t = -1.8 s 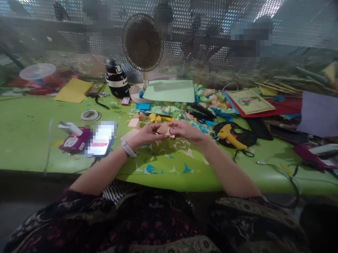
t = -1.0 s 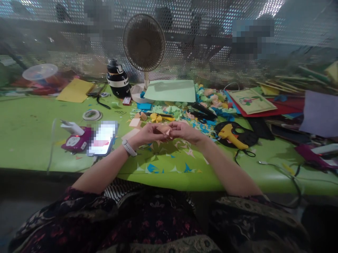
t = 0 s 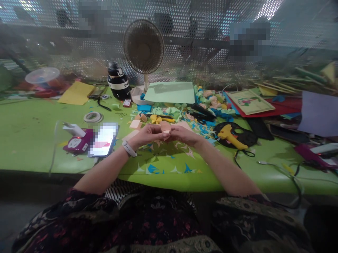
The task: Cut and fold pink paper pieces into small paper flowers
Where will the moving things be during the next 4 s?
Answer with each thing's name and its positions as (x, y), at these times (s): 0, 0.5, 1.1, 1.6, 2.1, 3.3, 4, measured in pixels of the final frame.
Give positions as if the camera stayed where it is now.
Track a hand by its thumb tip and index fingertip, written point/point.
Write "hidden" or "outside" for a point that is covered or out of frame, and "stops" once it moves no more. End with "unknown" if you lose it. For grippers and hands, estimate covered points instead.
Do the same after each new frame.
folded pink paper piece: (166, 131) (165, 131) (166, 131) (166, 124) (166, 123) (165, 126) (162, 124)
left hand: (169, 136)/(164, 139) (169, 135)/(159, 139) (170, 136)/(162, 141) (164, 124)/(165, 125) (163, 126)/(164, 127) (165, 126)/(167, 127) (161, 122)/(162, 122)
right hand: (164, 135)/(161, 133) (165, 137)/(161, 137) (168, 128)/(169, 129) (169, 123)/(172, 124) (168, 126)/(168, 125) (168, 128)/(163, 125) (161, 135)/(157, 120)

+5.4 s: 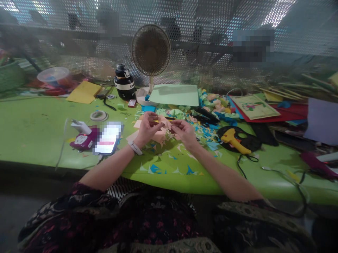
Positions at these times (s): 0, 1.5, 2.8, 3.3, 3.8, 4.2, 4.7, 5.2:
left hand: (164, 123)/(156, 117) (164, 122)/(162, 123) (166, 123)/(164, 124) (167, 124)/(164, 124) (169, 126)/(168, 125) (162, 119)/(163, 118) (163, 121)/(165, 121) (164, 127)/(169, 125)

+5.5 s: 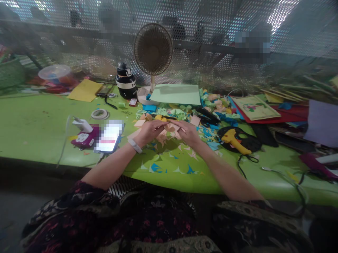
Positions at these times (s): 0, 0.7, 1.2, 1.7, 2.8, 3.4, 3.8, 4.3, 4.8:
left hand: (164, 126)/(170, 124) (164, 128)/(166, 129) (164, 129)/(166, 131) (166, 130)/(170, 129) (167, 129)/(166, 113) (169, 125)/(168, 125) (169, 125)/(167, 119) (167, 127)/(168, 122) (168, 127)/(168, 123)
right hand: (176, 126)/(168, 122) (172, 129)/(168, 127) (172, 129)/(169, 129) (172, 130)/(169, 133) (170, 126)/(165, 119) (172, 124)/(169, 125) (173, 125)/(171, 129) (171, 126)/(170, 122) (171, 125)/(173, 124)

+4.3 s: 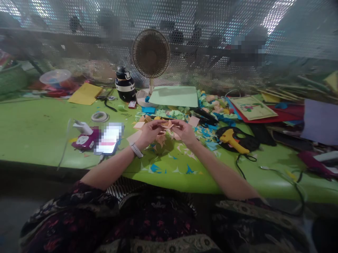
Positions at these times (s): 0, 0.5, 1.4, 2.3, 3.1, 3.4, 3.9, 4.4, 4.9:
small pink paper square: (193, 122) (193, 122) (193, 122) (194, 121) (167, 129) (167, 129) (167, 128) (166, 126) (165, 130)
left hand: (166, 128)/(167, 123) (166, 128)/(166, 124) (166, 123)/(162, 128) (151, 110)/(151, 113) (150, 108)/(149, 112) (148, 108)/(147, 110) (134, 120)/(137, 123) (159, 126)/(168, 122) (166, 125)/(164, 126)
right hand: (169, 127)/(169, 123) (169, 126)/(171, 125) (172, 127)/(172, 129) (193, 121)/(199, 118) (168, 127)/(171, 127) (166, 124)/(168, 125) (179, 127)/(179, 129) (168, 125)/(168, 128) (166, 131)/(165, 132)

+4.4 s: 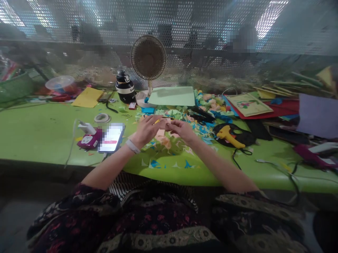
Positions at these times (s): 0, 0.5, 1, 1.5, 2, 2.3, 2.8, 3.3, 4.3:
small pink paper square: (164, 124) (163, 127) (163, 127) (154, 117) (152, 115) (149, 115) (152, 116) (153, 117) (154, 119)
left hand: (158, 125)/(166, 121) (164, 124)/(163, 124) (164, 128)/(161, 130) (158, 120)/(153, 121) (158, 120)/(154, 119) (155, 118)/(150, 118) (158, 120)/(154, 119) (158, 122)/(155, 120) (160, 122)/(157, 122)
right hand: (166, 123)/(167, 126) (165, 129)/(164, 130) (169, 127)/(162, 124) (173, 131)/(172, 131) unknown

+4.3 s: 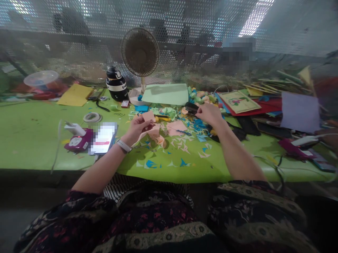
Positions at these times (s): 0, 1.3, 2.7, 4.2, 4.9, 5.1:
black and yellow handled scissors: hidden (163, 117) (162, 126) (165, 127) (163, 131) (164, 130)
right hand: (198, 115)/(197, 115) (172, 114)/(173, 119) (162, 133)/(158, 127) (157, 131)/(162, 127) (156, 135)/(157, 133) (156, 134)/(157, 133)

